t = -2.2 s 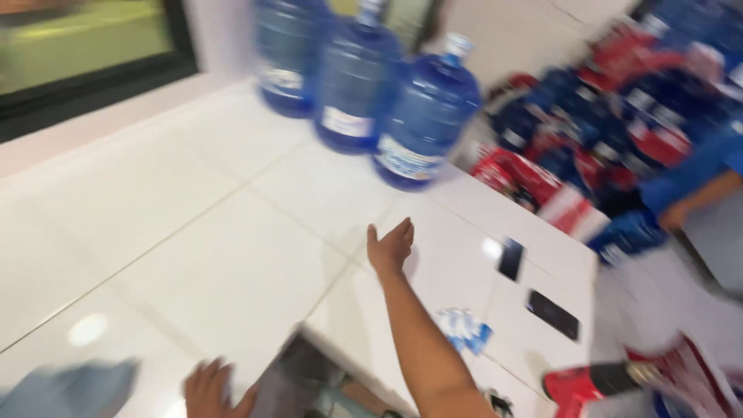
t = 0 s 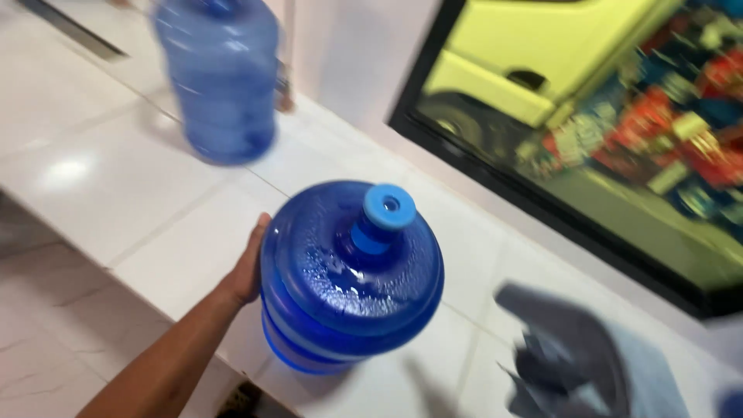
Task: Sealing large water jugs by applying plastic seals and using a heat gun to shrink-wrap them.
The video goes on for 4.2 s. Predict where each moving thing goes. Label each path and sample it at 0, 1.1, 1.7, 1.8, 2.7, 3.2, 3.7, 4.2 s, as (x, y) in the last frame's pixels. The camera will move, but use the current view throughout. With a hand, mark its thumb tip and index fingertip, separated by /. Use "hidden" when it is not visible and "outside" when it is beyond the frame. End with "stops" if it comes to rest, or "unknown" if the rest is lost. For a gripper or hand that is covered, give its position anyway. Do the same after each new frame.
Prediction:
unlabeled blue water jug with light blue cap: (342, 279) (543, 408) stops
gray-blue cloth: (586, 358) (558, 318) outside (694, 366) (457, 349) (631, 344) outside (538, 407)
left hand: (269, 213)/(312, 225) (505, 326)/(518, 320) (345, 266)/(357, 277) (362, 278)/(376, 285) (438, 323)/(465, 334) (636, 353)/(635, 332) outside outside/(549, 416)
right hand: (632, 411)/(601, 368) (520, 308)/(530, 305) (702, 396)/(713, 367) (687, 362)/(661, 357) outside outside outside outside

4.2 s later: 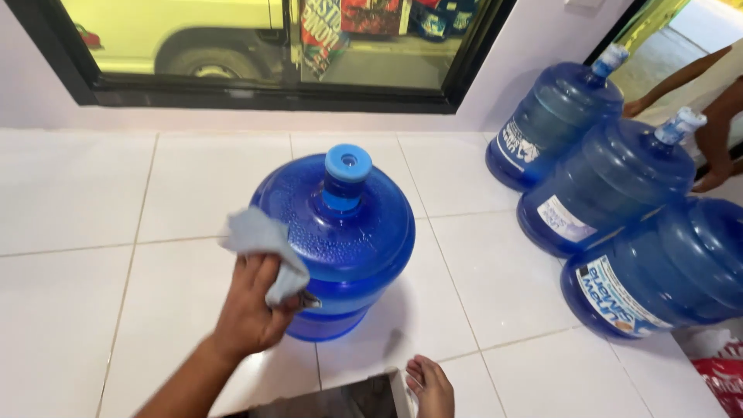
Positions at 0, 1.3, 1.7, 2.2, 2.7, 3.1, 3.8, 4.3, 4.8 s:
gray-blue cloth: (267, 250) (334, 253) (344, 369) (448, 310) (492, 279) (375, 338) (444, 411) outside outside
left hand: (292, 297)/(284, 249) (333, 233)/(339, 246) (346, 324)/(366, 339) (418, 149)/(414, 126) (421, 158)/(403, 131) (412, 150)/(397, 127) (253, 253)/(257, 244) (316, 381)/(326, 366) outside
right hand: (424, 361)/(416, 358) (426, 290)/(426, 274) (351, 342)/(364, 336) (454, 284)/(469, 272) (497, 255)/(494, 239) (440, 309)/(444, 290) (414, 377)/(413, 364) outside outside

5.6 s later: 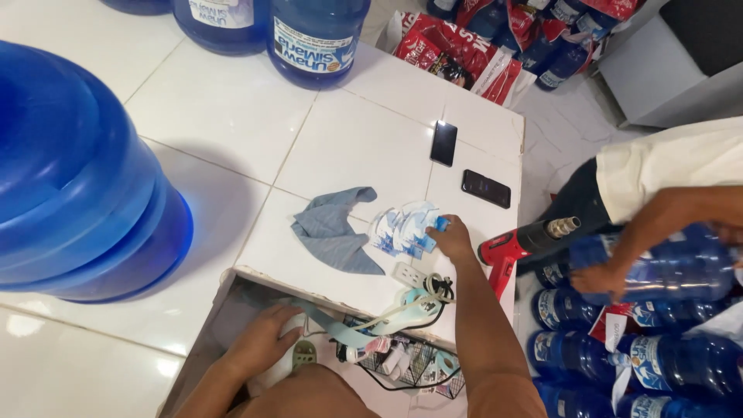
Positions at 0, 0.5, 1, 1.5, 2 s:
blue and white plastic seal: (430, 222) (423, 229) (319, 247) outside outside
left hand: (301, 330)/(301, 309) (233, 343)/(235, 324) (309, 286)/(309, 268) outside outside
right hand: (429, 225)/(441, 218) (427, 234)/(445, 222) (334, 247)/(339, 247) (61, 57)/(89, 61) outside

